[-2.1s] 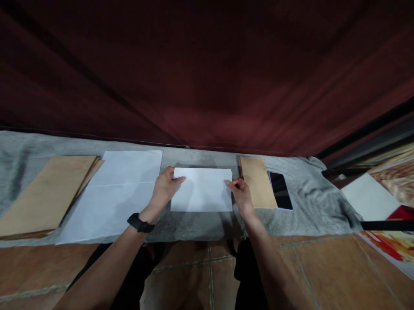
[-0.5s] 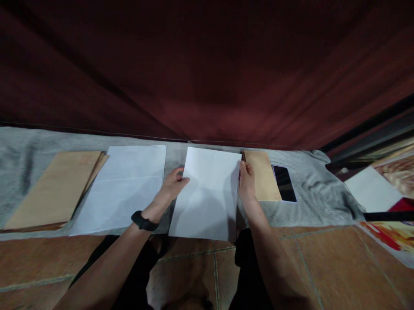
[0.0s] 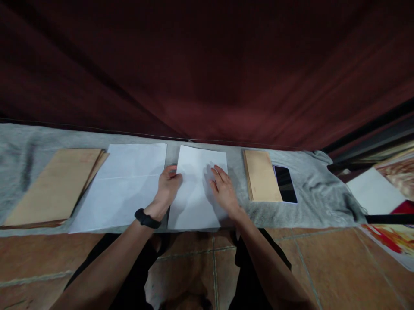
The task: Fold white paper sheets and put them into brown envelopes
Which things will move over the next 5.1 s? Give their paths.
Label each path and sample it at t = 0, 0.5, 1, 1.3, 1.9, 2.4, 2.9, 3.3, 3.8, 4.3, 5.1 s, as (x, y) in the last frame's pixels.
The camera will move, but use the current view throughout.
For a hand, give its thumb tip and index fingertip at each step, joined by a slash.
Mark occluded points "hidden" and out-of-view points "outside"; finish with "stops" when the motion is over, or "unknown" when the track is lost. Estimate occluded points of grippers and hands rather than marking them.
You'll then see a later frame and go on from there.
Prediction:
left hand: (183, 176)/(179, 169) (182, 176)/(180, 170) (182, 175)/(178, 162) (213, 180)/(210, 167) (196, 178)/(192, 164) (204, 197)/(208, 180) (198, 199)/(195, 182) (199, 180)/(197, 167) (207, 168)/(204, 157) (195, 172)/(190, 159) (195, 205)/(196, 187)
right hand: (213, 180)/(210, 169) (208, 184)/(208, 172) (204, 187)/(204, 176) (208, 188)/(205, 175) (217, 184)/(219, 171) (205, 197)/(207, 180) (211, 198)/(216, 182) (217, 184)/(221, 172) (212, 181)/(215, 169) (222, 181)/(226, 170) (219, 200)/(221, 185)

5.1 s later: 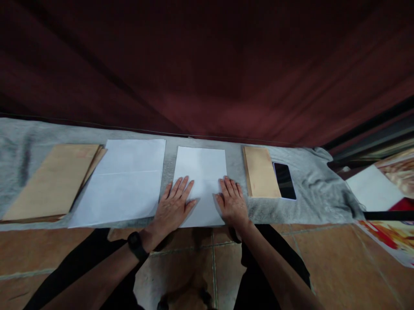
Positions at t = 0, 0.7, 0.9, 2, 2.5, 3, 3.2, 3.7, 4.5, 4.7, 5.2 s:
white paper sheet: (200, 183) (201, 182) (201, 182) (205, 172) (204, 170) (204, 170) (204, 169) (203, 174) stops
left hand: (194, 200)/(195, 183) (190, 216)/(203, 208) (188, 208)/(194, 204) (182, 172)/(179, 178) (186, 167)/(183, 176) (183, 172)/(181, 178) (184, 170)/(181, 177) (181, 174)/(178, 180) (182, 173)/(179, 178) (182, 174)/(179, 177) (190, 170)/(187, 165)
right hand: (218, 196)/(221, 181) (233, 207)/(220, 196) (226, 204)/(220, 203) (228, 175)/(229, 181) (227, 170)/(229, 175) (229, 167)/(230, 170) (229, 168)/(231, 170) (228, 172)/(229, 175) (226, 172)/(227, 167) (208, 176)/(208, 166) (203, 181)/(206, 168)

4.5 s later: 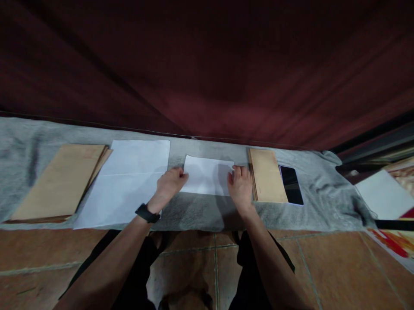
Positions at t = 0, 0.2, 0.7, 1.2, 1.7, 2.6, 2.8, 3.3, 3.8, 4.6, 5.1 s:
white paper sheet: (208, 176) (208, 175) (208, 176) (208, 176) (209, 176) (209, 176) (209, 176) (209, 176) (209, 176) (224, 173) (207, 176)
left hand: (186, 175)/(183, 180) (186, 176)/(183, 179) (195, 172)/(191, 166) (215, 181)/(210, 166) (196, 175)/(190, 161) (205, 174)/(205, 161) (200, 173)/(198, 160) (192, 172)/(188, 159) (192, 176)/(187, 162) (195, 168)/(198, 170) (205, 176)/(201, 170)
right hand: (231, 175)/(232, 169) (213, 179)/(213, 168) (208, 184)/(211, 170) (213, 184)/(212, 170) (224, 181)/(230, 169) (213, 175)/(217, 163) (217, 175)/(222, 163) (226, 176)/(233, 165) (231, 177)/(236, 170) (225, 181)/(225, 180) (207, 200)/(204, 204)

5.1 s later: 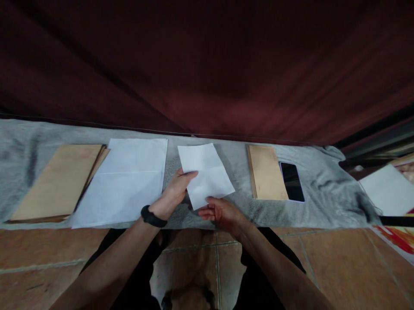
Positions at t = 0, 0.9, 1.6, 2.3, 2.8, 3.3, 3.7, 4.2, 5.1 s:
white paper sheet: (205, 174) (207, 181) stops
left hand: (202, 174)/(199, 168) (192, 179)/(192, 165) (215, 191)/(209, 173) (210, 176)/(212, 163) (203, 173)/(198, 159) (202, 192)/(205, 176) (197, 189)/(191, 173) (192, 171)/(191, 161) (194, 172)/(191, 173)
right hand: (205, 198)/(202, 202) (213, 190)/(212, 176) (212, 190)/(212, 174) (209, 174)/(208, 162) (219, 171)/(224, 159) (206, 190)/(208, 175) (218, 184)/(225, 171) (227, 173)/(229, 165) (217, 177)/(218, 165)

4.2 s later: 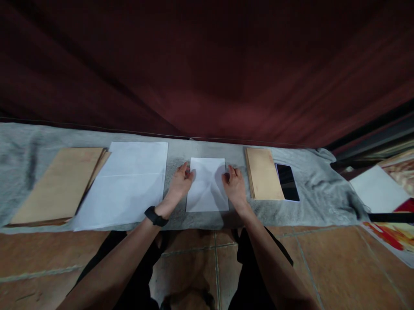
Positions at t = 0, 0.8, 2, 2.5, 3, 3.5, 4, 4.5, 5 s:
white paper sheet: (208, 183) (208, 182) (200, 175) stops
left hand: (192, 172)/(191, 163) (194, 174)/(192, 174) (193, 190)/(198, 194) (194, 192)/(197, 207) (212, 180)/(211, 167) (211, 178)/(207, 165) (205, 178)/(201, 164) (202, 177)/(199, 164) (202, 180)/(208, 164)
right hand: (226, 175)/(228, 166) (217, 178)/(218, 166) (210, 180)/(208, 171) (209, 179)/(206, 170) (200, 188)/(197, 173) (205, 186)/(202, 171) (210, 183)/(212, 169) (217, 182)/(220, 169) (211, 183)/(211, 169)

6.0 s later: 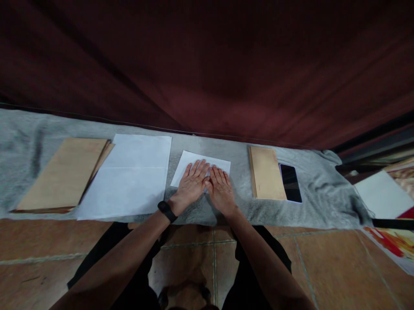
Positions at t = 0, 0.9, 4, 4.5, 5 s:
left hand: (205, 179)/(209, 166) (189, 171)/(186, 158) (184, 177)/(186, 164) stops
right hand: (207, 182)/(210, 169) (227, 177)/(230, 166) unknown

